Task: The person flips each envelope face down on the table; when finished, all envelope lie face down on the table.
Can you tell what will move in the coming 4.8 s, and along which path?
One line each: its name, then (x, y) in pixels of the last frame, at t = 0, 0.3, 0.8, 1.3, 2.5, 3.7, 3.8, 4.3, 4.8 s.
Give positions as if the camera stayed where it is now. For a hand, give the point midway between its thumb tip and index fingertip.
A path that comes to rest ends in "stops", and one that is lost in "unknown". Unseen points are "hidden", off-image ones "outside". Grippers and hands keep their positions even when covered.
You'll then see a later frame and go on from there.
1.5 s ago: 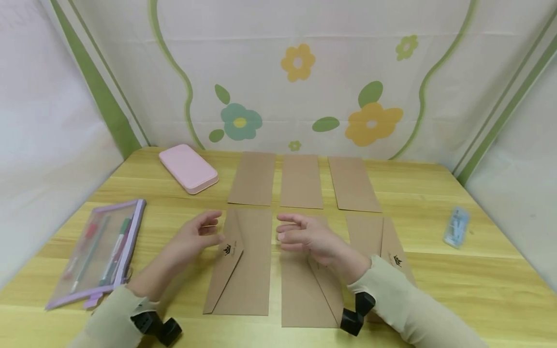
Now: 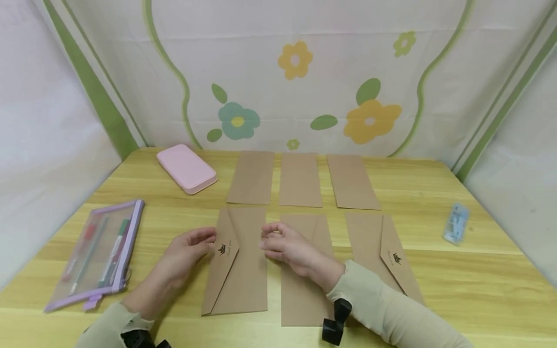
brown kraft envelope: (238, 259) (233, 260) (219, 259) (209, 251) (225, 244) (228, 245) (228, 245) (229, 244) (241, 241)
left hand: (212, 239) (206, 240) (189, 236) (185, 224) (220, 211) (216, 213) (216, 213) (218, 211) (229, 204)
right hand: (259, 240) (255, 241) (241, 241) (232, 238) (242, 223) (211, 245) (212, 247) (219, 252) (245, 244)

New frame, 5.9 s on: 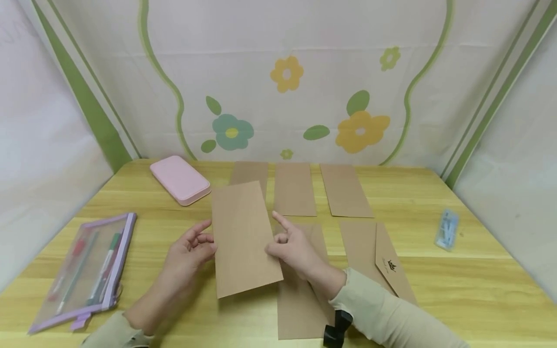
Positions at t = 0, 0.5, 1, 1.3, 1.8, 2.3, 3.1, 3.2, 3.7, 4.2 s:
brown kraft envelope: (245, 237) (240, 262) (232, 273) stops
left hand: (212, 236) (211, 255) (205, 265) (205, 266) (207, 266) (214, 255) (273, 245) (276, 247) (282, 250) (281, 245)
right hand: (269, 231) (263, 256) (256, 267) (252, 270) (254, 271) (258, 263) (317, 238) (322, 239) (325, 250) (325, 252)

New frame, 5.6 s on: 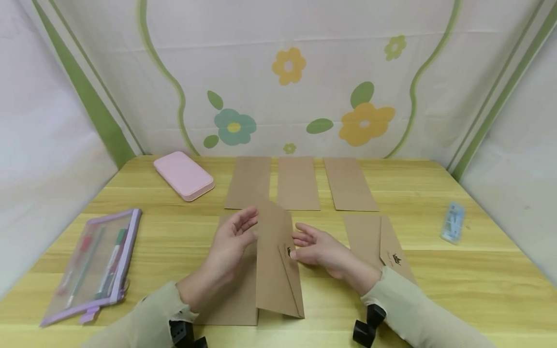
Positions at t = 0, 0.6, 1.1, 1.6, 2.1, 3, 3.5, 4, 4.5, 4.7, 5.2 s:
brown kraft envelope: (278, 259) (290, 255) (289, 256) (291, 256) (292, 253) (295, 250) (306, 223) (306, 212) (298, 219) (297, 229) (300, 256)
left hand: (256, 222) (283, 208) (286, 208) (287, 208) (286, 207) (284, 207) (272, 208) (274, 214) (268, 215) (269, 224) (274, 245)
right hand: (293, 241) (293, 234) (294, 233) (289, 232) (285, 243) (295, 254) (326, 226) (335, 220) (328, 217) (326, 224) (323, 246)

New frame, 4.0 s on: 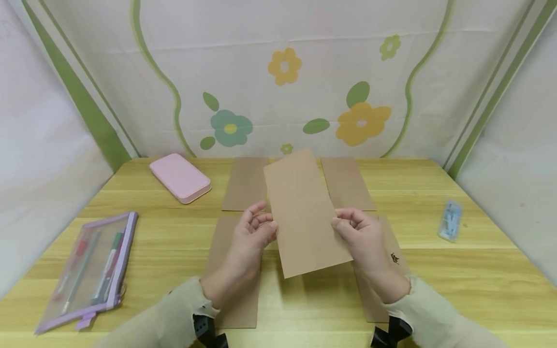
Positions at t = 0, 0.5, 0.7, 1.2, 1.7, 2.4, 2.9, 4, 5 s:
brown kraft envelope: (304, 213) (296, 220) (295, 230) (298, 257) (297, 264) stops
left hand: (271, 215) (266, 217) (267, 225) (272, 246) (273, 254) (277, 255) (298, 228) (352, 242) (351, 239)
right hand: (332, 221) (326, 217) (324, 225) (321, 246) (319, 252) (323, 247) (362, 222) (405, 232) (399, 240)

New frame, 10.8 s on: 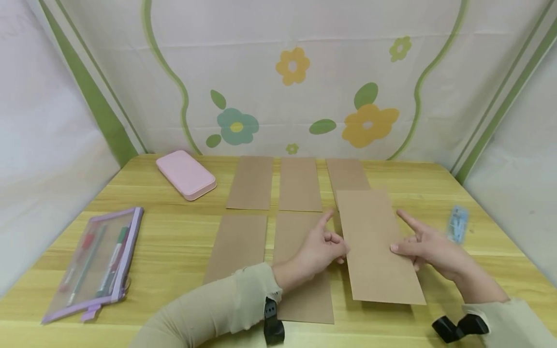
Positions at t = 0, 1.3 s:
brown kraft envelope: (375, 245) (376, 264)
left hand: (342, 230) (347, 250)
right hand: (399, 229) (391, 251)

